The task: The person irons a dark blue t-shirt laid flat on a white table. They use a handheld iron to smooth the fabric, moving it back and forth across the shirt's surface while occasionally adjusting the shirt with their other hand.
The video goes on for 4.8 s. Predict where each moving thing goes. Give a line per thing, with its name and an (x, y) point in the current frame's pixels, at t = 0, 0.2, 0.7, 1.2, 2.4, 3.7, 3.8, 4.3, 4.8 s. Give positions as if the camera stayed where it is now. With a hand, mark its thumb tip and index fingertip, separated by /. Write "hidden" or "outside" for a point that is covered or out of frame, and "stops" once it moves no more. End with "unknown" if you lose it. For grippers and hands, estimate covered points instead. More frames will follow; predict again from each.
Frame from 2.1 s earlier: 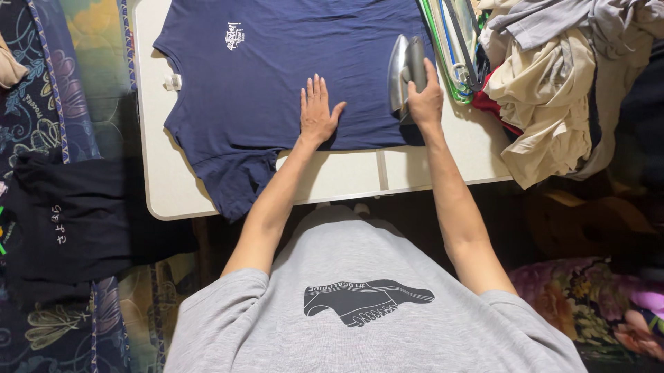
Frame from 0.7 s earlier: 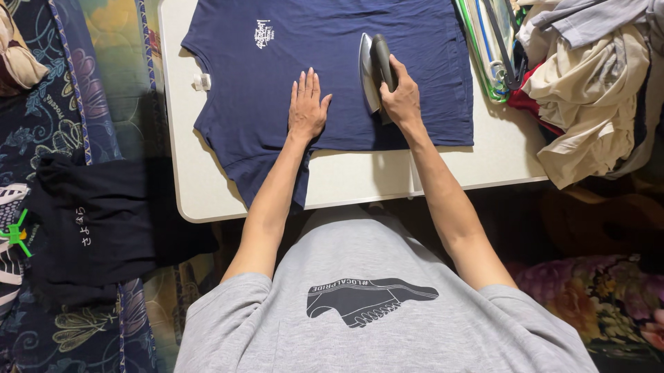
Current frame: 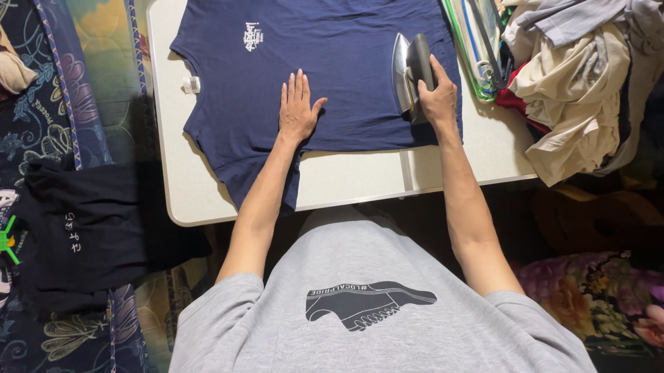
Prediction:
silver iron with dark handle: (412, 76) (416, 77) (414, 78) (432, 74) (429, 76) (405, 67) (415, 63) (406, 58) (399, 69)
left hand: (324, 101)/(303, 77) (339, 98)/(316, 73) (382, 104)/(365, 76) (377, 101)/(360, 73) (386, 114)/(380, 88) (385, 113)/(377, 87) (386, 114)/(377, 87) (386, 116)/(377, 87) (370, 100)/(361, 76)
right hand: (421, 82)/(432, 56) (424, 84)/(437, 56) (423, 89)/(431, 56) (439, 86)/(449, 52) (434, 89)/(446, 56) (411, 83)/(417, 62) (417, 78)/(427, 57) (411, 77)/(419, 55) (404, 86)/(411, 65)

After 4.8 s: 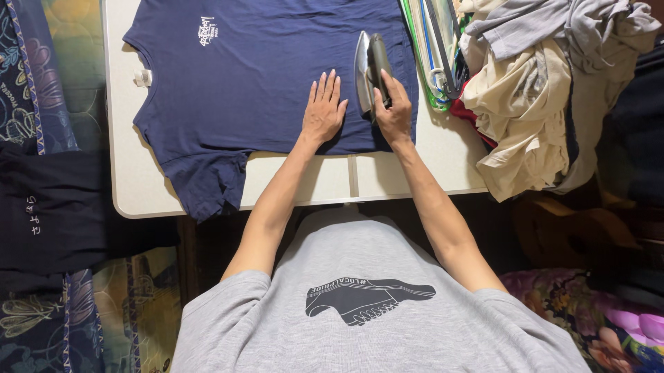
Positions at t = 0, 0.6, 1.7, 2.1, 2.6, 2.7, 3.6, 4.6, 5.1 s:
silver iron with dark handle: (372, 74) (383, 72) (398, 74) (401, 74) (380, 81) (370, 84) (349, 74) (367, 66) (382, 72)
left hand: (345, 103)/(337, 79) (347, 100)/(337, 74) (349, 94)/(338, 67) (350, 93)/(339, 66) (349, 92)/(340, 66) (347, 91)/(340, 66) (308, 74)/(296, 54) (299, 84)/(284, 61) (299, 84)/(283, 60)
right hand: (377, 91)/(384, 70) (387, 84)/(397, 62) (403, 90)/(413, 68) (404, 79)/(419, 48) (388, 90)/(401, 60) (379, 90)/(388, 61) (364, 78)/(375, 46) (385, 76)/(396, 47) (396, 78)/(411, 51)

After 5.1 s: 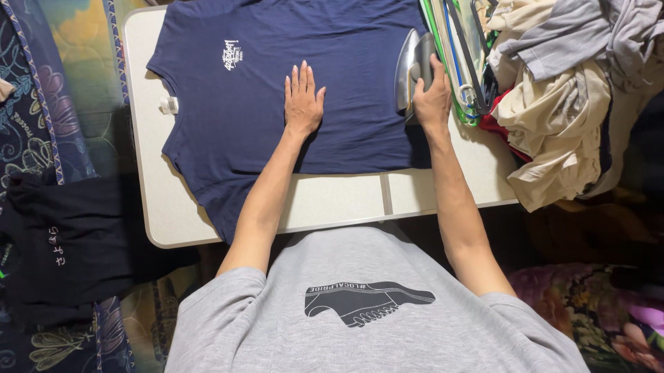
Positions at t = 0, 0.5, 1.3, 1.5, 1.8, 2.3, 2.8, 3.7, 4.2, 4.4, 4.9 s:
silver iron with dark handle: (415, 73) (414, 79) (408, 74) (419, 79) (429, 97) (423, 102) (517, 159) stops
dark blue t-shirt: (293, 89) (293, 89) (293, 89) (293, 89) (293, 89) (293, 89) (293, 89) (271, 71) (288, 50) (291, 46) (292, 52)
left hand: (323, 90)/(307, 68) (347, 76)/(339, 65) (424, 102)/(422, 85) (429, 114)/(425, 98) (436, 136)/(434, 123) (419, 133)/(420, 127) (336, 75)/(336, 71) (331, 31)/(328, 17) outside outside (336, 4)/outside
right hand: (420, 80)/(435, 53) (421, 89)/(441, 61) (417, 116)/(427, 91) (424, 120)/(432, 100) (435, 138)/(442, 119) (425, 139)/(439, 134) (377, 92)/(380, 91) (364, 19)/(369, 7) outside outside outside

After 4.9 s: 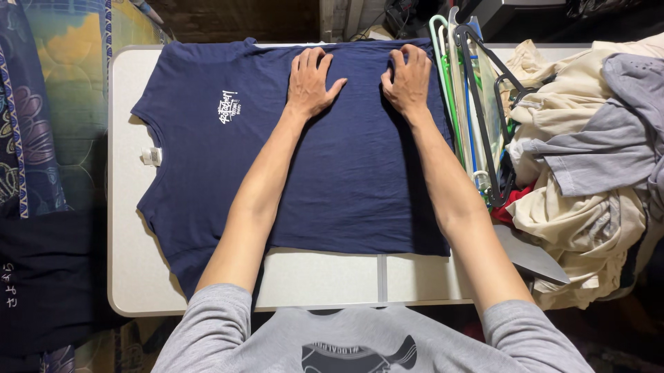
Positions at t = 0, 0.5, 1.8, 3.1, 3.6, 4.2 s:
dark blue t-shirt: (288, 149) (289, 155) (273, 234) stops
left hand: (344, 83)/(329, 58) (348, 88)/(328, 54) (225, 189)/(192, 171) (296, 216)/(286, 192) (301, 219)/(287, 194) (359, 236)/(352, 234)
right hand: (388, 72)/(394, 53) (379, 76)/(392, 45) (342, 194)/(358, 165) (355, 211)/(368, 186) (372, 220)/(386, 198) (411, 234)/(417, 246)

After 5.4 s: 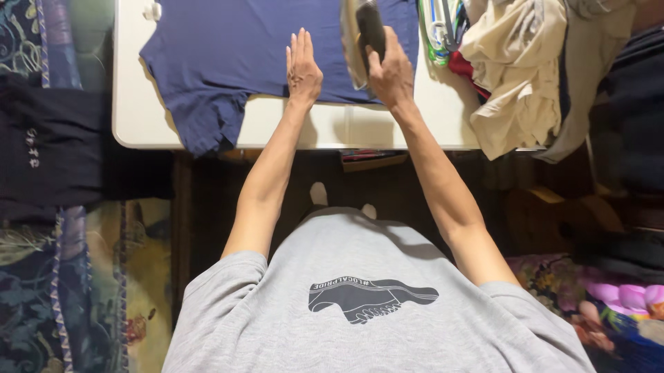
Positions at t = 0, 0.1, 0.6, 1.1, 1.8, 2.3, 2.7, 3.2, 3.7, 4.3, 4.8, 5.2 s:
silver iron with dark handle: (362, 39) (351, 42) (360, 39) (389, 24) (400, 23) (416, 28) (423, 25) (378, 29) (400, 23) (409, 5) (420, 15) (431, 15)
left hand: (306, 63)/(304, 34) (306, 60)/(304, 27) (329, 63)/(332, 39) (338, 61)/(349, 39) (361, 65)/(354, 40) (361, 64)/(354, 39) (364, 62)/(353, 36) (358, 60)/(350, 35) stops
right hand: (371, 48)/(381, 26) (359, 45)/(375, 18) (371, 49)/(379, 19) (394, 50)/(406, 16) (405, 54)/(419, 20) (418, 58)/(437, 26) (424, 50)/(445, 21) (387, 55)/(392, 23) (403, 52)/(419, 19) (404, 58)/(414, 30) (409, 65)/(417, 36) (415, 68)/(426, 38)

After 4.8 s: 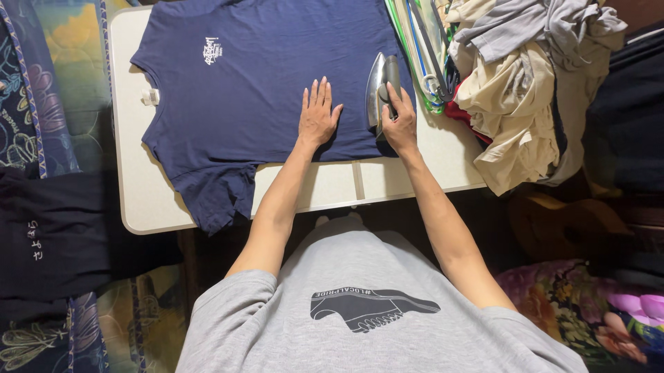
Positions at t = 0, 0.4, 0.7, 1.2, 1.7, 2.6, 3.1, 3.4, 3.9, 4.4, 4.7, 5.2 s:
silver iron with dark handle: (383, 92) (391, 92) (396, 90) (383, 72) (395, 73) (386, 67) (367, 63) (367, 63) (381, 59) (371, 56) stops
left hand: (340, 106)/(327, 84) (341, 105)/(327, 81) (352, 95)/(341, 69) (354, 94)/(351, 72) (357, 95)/(353, 72) (358, 96)/(345, 69) (338, 85)/(321, 61) stops
right hand: (386, 106)/(389, 81) (392, 109)/(397, 82) (394, 102)/(401, 79) (388, 88)/(389, 65) (400, 90)/(401, 66) (390, 82)/(391, 60) (376, 80)/(376, 58) (375, 77)/(374, 55) (385, 73)/(387, 52) (375, 69)/(376, 47) (378, 75)/(381, 53) (379, 67)/(381, 45)

